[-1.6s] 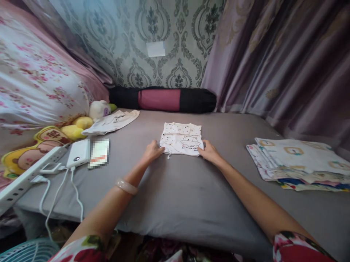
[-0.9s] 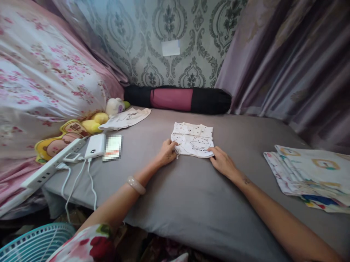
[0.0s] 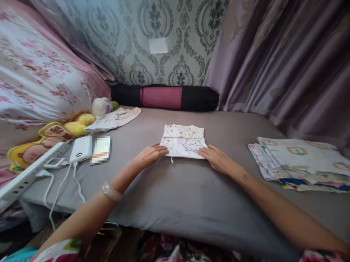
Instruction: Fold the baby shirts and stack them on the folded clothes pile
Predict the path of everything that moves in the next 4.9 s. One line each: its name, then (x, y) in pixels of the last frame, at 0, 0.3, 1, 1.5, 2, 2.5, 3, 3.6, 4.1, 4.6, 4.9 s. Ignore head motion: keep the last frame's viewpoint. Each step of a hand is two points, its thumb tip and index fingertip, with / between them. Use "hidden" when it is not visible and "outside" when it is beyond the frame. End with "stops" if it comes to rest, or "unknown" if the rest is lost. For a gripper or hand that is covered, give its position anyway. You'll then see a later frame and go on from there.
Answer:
white baby shirt with small printed pattern: (183, 141) (184, 149) (185, 138) stops
left hand: (160, 153)/(170, 154) (160, 166)/(169, 164) (166, 135)/(170, 133) (167, 132)/(168, 129) (167, 130)/(164, 126) (181, 136)/(180, 131) (181, 136)/(180, 131) (176, 136)/(175, 132) (171, 134)/(169, 131) (167, 140)/(161, 144) (166, 141)/(161, 144)
right hand: (211, 158)/(197, 154) (215, 168)/(198, 164) (205, 137)/(199, 133) (203, 133)/(203, 131) (204, 133)/(205, 132) (183, 137)/(181, 132) (184, 137)/(184, 130) (190, 136)/(191, 131) (199, 133)/(200, 130) (201, 146)/(208, 149) (202, 146)/(209, 148)

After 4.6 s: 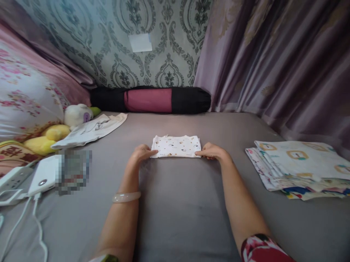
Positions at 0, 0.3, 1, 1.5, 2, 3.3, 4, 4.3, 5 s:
left hand: (157, 151)/(150, 156) (156, 152)/(151, 156) (172, 146)/(172, 140) (172, 144)/(171, 138) (171, 144)/(169, 139) (153, 140)/(156, 136) (144, 139)/(147, 135) (143, 137)/(147, 134) (158, 140)/(161, 136)
right hand: (195, 154)/(203, 158) (196, 154)/(205, 157) (175, 147)/(173, 139) (177, 146)/(175, 138) (179, 146)/(178, 139) (174, 141)/(176, 136) (156, 144)/(159, 137) (150, 146)/(154, 139) (165, 146)/(165, 139)

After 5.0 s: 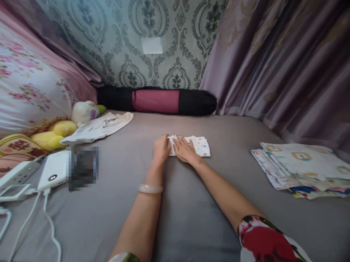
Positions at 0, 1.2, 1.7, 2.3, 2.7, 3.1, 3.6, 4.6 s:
white baby shirt with small printed pattern: (186, 146) (186, 146) (185, 146) (192, 135) (190, 155) stops
left hand: (168, 139)/(171, 135) (175, 141)/(175, 140) (166, 141)/(167, 140) (170, 134)/(173, 132) (164, 161)/(173, 159) (178, 149)/(181, 146) unknown
right hand: (175, 145)/(174, 139) (196, 140)/(194, 140) (202, 143)/(199, 140) (215, 135)/(210, 132) (219, 163)/(209, 162) (200, 151)/(193, 148) (189, 153)/(187, 145) (194, 152)/(194, 144)

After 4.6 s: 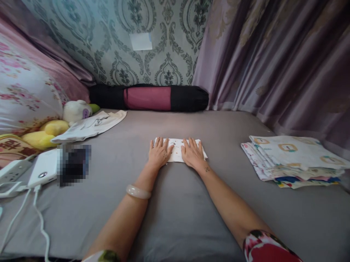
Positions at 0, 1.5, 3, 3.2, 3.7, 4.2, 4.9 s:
left hand: (172, 146)/(168, 139) (148, 140)/(150, 134) (146, 140)/(150, 133) (157, 141)/(161, 133) (167, 147)/(171, 144) (173, 148)/(170, 140) (152, 141)/(148, 145)
right hand: (183, 146)/(184, 139) (177, 146)/(179, 140) (152, 144)/(154, 136) (166, 143)/(168, 135) (169, 146)/(172, 139) (181, 149)/(183, 141) (203, 144)/(206, 151)

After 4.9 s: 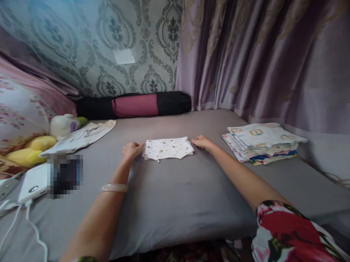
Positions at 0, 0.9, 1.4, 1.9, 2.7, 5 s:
white baby shirt with small printed pattern: (168, 148) (168, 149) (206, 129) (267, 126) (269, 133) hidden
right hand: (190, 140)/(194, 146) (187, 146)/(188, 147) (230, 124)/(228, 125) (296, 115)/(298, 116) (289, 121)/(290, 121) (163, 150)/(166, 143)

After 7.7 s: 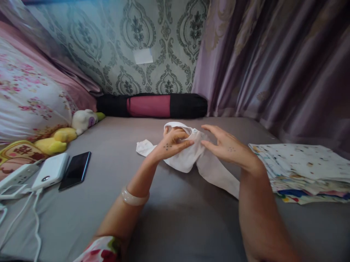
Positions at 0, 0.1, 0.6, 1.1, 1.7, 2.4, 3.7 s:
cream long-sleeved baby shirt: (189, 153) (189, 152) (191, 148) (194, 147) (195, 148) (191, 146) (164, 128)
left hand: (194, 142)/(190, 144) (195, 142)/(191, 144) (184, 143)/(183, 137) (176, 141)/(174, 138) (174, 145)/(172, 139) (163, 128)/(168, 128) (98, 67)/(96, 68)
right hand: (205, 142)/(200, 129) (199, 141)/(195, 127) (208, 136)/(204, 133) (216, 133)/(212, 130) (218, 133)/(215, 130) (215, 132)/(214, 131) unknown

